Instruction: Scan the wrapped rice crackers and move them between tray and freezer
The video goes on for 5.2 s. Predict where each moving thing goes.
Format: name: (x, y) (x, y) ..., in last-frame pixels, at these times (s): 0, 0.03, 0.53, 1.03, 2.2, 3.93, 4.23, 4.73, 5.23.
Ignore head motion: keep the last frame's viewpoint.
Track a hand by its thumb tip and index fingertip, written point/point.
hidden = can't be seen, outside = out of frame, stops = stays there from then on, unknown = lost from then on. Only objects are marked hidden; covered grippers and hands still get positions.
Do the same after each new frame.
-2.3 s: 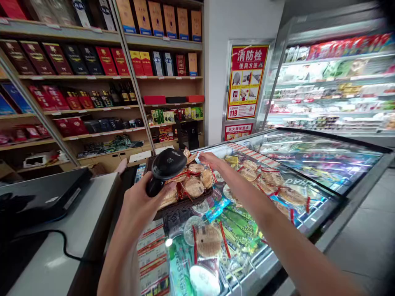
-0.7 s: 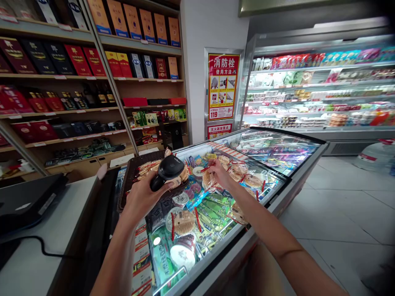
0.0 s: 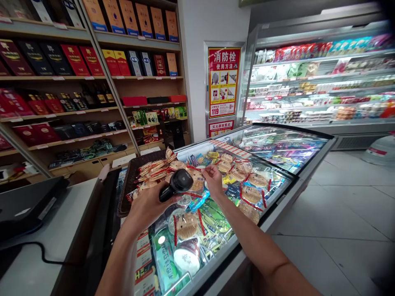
black handheld barcode scanner: (179, 183) (180, 183) (189, 185) (196, 187) (189, 184) (135, 166) (154, 167) (178, 173) (183, 177)
wrapped rice cracker with red edges: (195, 179) (196, 180) (198, 175) (202, 171) (221, 177) (166, 158) hidden hidden hidden
wrapped rice cracker with red edges: hidden hidden hidden hidden hidden hidden (215, 179) (215, 177) (208, 172)
left hand: (179, 196)/(173, 188) (181, 196)/(174, 190) (187, 200)/(178, 193) (196, 202)/(187, 199) (190, 200)/(182, 192) (141, 180)/(134, 181) (158, 182)/(151, 177) (182, 187)/(171, 178) (184, 191)/(176, 182)
right hand: (202, 169)/(206, 169) (203, 169)/(207, 169) (207, 169)/(208, 172) (215, 169)/(215, 172) (212, 166)/(212, 167) (171, 148)/(172, 148) (205, 167)/(210, 164) (220, 181)/(216, 173) (218, 164)/(217, 164)

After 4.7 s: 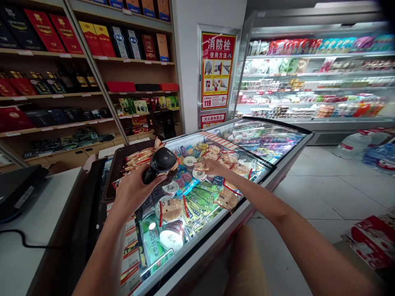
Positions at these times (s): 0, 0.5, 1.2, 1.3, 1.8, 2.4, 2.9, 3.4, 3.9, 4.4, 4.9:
black handheld barcode scanner: (162, 162) (166, 166) (161, 165) (163, 165) (170, 181) (168, 180) (171, 167) (169, 163) (174, 166) (157, 160) (199, 175)
wrapped rice cracker with red edges: (201, 168) (193, 162) (187, 170) (185, 169) (188, 165) (184, 166) (191, 148) (204, 144) (172, 146) (145, 152) hidden
left hand: (164, 175)/(155, 167) (167, 179)/(160, 171) (162, 178)/(156, 170) (163, 180)/(157, 170) (165, 196)/(161, 186) (161, 196)/(159, 186) (172, 183)/(171, 183) (171, 172)/(169, 183) (176, 182)/(177, 184) (158, 176)/(162, 181) (202, 191)/(197, 185)
right hand: (205, 171)/(202, 163) (203, 154)/(202, 155) (200, 164)/(195, 163) (199, 167)/(194, 168) (203, 172)/(196, 170) (198, 168)/(192, 169) (201, 167)/(198, 161) (209, 166)/(206, 161) (183, 152)/(181, 145) (143, 151)/(143, 146) (218, 166)/(217, 164)

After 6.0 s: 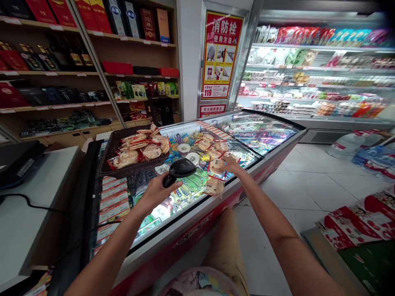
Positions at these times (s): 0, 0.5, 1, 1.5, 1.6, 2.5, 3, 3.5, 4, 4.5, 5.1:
black handheld barcode scanner: (181, 169) (161, 166) (142, 178) (106, 184) (87, 188) (150, 188) (146, 205) (118, 201) (76, 188) (156, 181) (181, 191)
wrapped rice cracker with red edges: (217, 166) (186, 158) (166, 168) (132, 166) (115, 163) hidden hidden hidden hidden hidden hidden
wrapped rice cracker with red edges: (162, 190) (162, 190) (162, 190) (162, 190) (162, 190) (167, 188) (169, 191) (142, 170) (121, 152) hidden hidden
left hand: (183, 181)/(177, 180) (164, 179)/(161, 179) (143, 193)/(141, 189) (111, 199)/(111, 197) (96, 204)/(96, 204) (153, 203)/(148, 202) (148, 223)/(143, 212) (123, 217)/(118, 210) (84, 201)/(76, 212) (157, 197)/(154, 191) (183, 210)/(174, 204)
right hand: (217, 171)/(219, 163) (195, 159)/(190, 159) (172, 156)/(173, 156) (139, 155)/(146, 157) (126, 156)/(131, 157) (169, 200)/(167, 175) (181, 196)/(164, 180) (151, 180)/(146, 162) (110, 154)/(121, 141) (198, 180)/(204, 172) (212, 182)/(218, 181)

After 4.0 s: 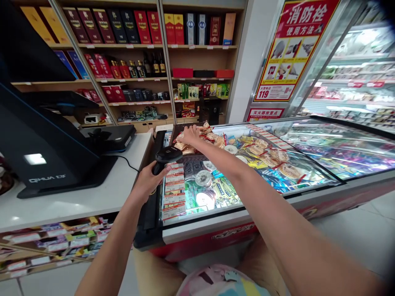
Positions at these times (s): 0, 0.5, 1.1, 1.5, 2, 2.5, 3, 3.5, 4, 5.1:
black handheld barcode scanner: (167, 156) (218, 167) (240, 183) (224, 185) (172, 154) (185, 136) (227, 146) (228, 148) (203, 155) (190, 155)
wrapped rice cracker with red edges: (268, 192) (268, 192) (264, 188) (245, 183) (199, 139) hidden hidden hidden hidden hidden
wrapped rice cracker with red edges: (290, 171) (290, 171) (290, 171) (290, 171) (290, 171) (290, 171) (289, 168) (250, 155) (221, 161) (210, 132)
left hand: (172, 166)/(164, 173) (220, 180)/(213, 176) (243, 200)/(230, 193) (223, 199)/(215, 195) (176, 167)/(173, 164) (189, 147)/(183, 150) (229, 156)/(219, 156) (232, 159)/(221, 156) (201, 167)/(197, 158) (192, 166)/(188, 160)
right hand: (177, 139)/(185, 129) (250, 180)/(256, 173) (270, 185)/(275, 187) (248, 180)/(253, 181) (199, 136)/(204, 138) unknown

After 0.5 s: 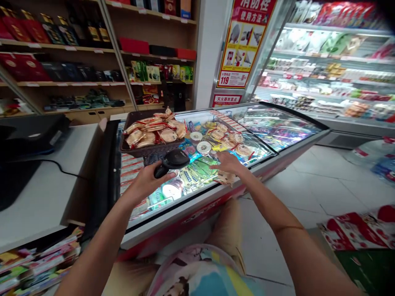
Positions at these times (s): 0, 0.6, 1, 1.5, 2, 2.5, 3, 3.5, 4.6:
black handheld barcode scanner: (174, 160) (197, 173) (183, 178) (115, 153) (130, 129) (183, 136) (183, 139) (156, 149) (139, 151)
wrapped rice cracker with red edges: (225, 177) (225, 173) (206, 172) (148, 129) hidden hidden hidden hidden hidden
wrapped rice cracker with red edges: (244, 150) (244, 150) (244, 150) (244, 150) (244, 150) (242, 150) (209, 143) (182, 153) (170, 122)
left hand: (175, 175)/(171, 170) (199, 189)/(189, 184) (181, 193)/(175, 189) (120, 168)/(120, 165) (135, 142)/(131, 145) (185, 147)/(177, 148) (186, 150)/(178, 147) (153, 163)/(150, 153) (141, 165)/(139, 157)
right hand: (210, 167)/(215, 159) (225, 169)/(230, 170) (205, 169)/(211, 168) (152, 127)/(159, 130) unknown

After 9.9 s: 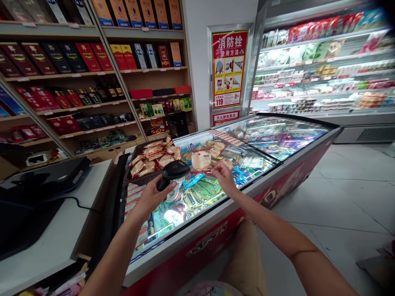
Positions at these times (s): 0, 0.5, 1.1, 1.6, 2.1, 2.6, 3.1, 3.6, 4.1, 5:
black handheld barcode scanner: (175, 171) (150, 181) (114, 189) (112, 190) (147, 174) (176, 170) (159, 177) (135, 190) (117, 195) (141, 181)
wrapped rice cracker with red edges: (201, 160) (175, 170) (146, 163) (149, 157) hidden hidden hidden hidden hidden hidden
wrapped rice cracker with red edges: (226, 165) (226, 165) (226, 165) (226, 165) (226, 165) (221, 164) (182, 172) (148, 183) (130, 158) (142, 150)
left hand: (178, 183)/(174, 183) (152, 196)/(149, 192) (117, 201)/(117, 205) (114, 202)/(115, 206) (150, 185)/(147, 189) (178, 183)/(172, 185) (161, 188)/(158, 188) (137, 202)/(136, 201) (120, 207)/(121, 206) (143, 191)/(142, 194)
right hand: (211, 169)/(215, 172) (179, 184)/(183, 185) (152, 167)/(155, 169) (170, 151)/(172, 155) (216, 160)/(222, 155) (219, 170)/(225, 166) (182, 176)/(185, 174) (146, 189)/(153, 186) (139, 159)/(140, 157) (184, 163)/(183, 162)

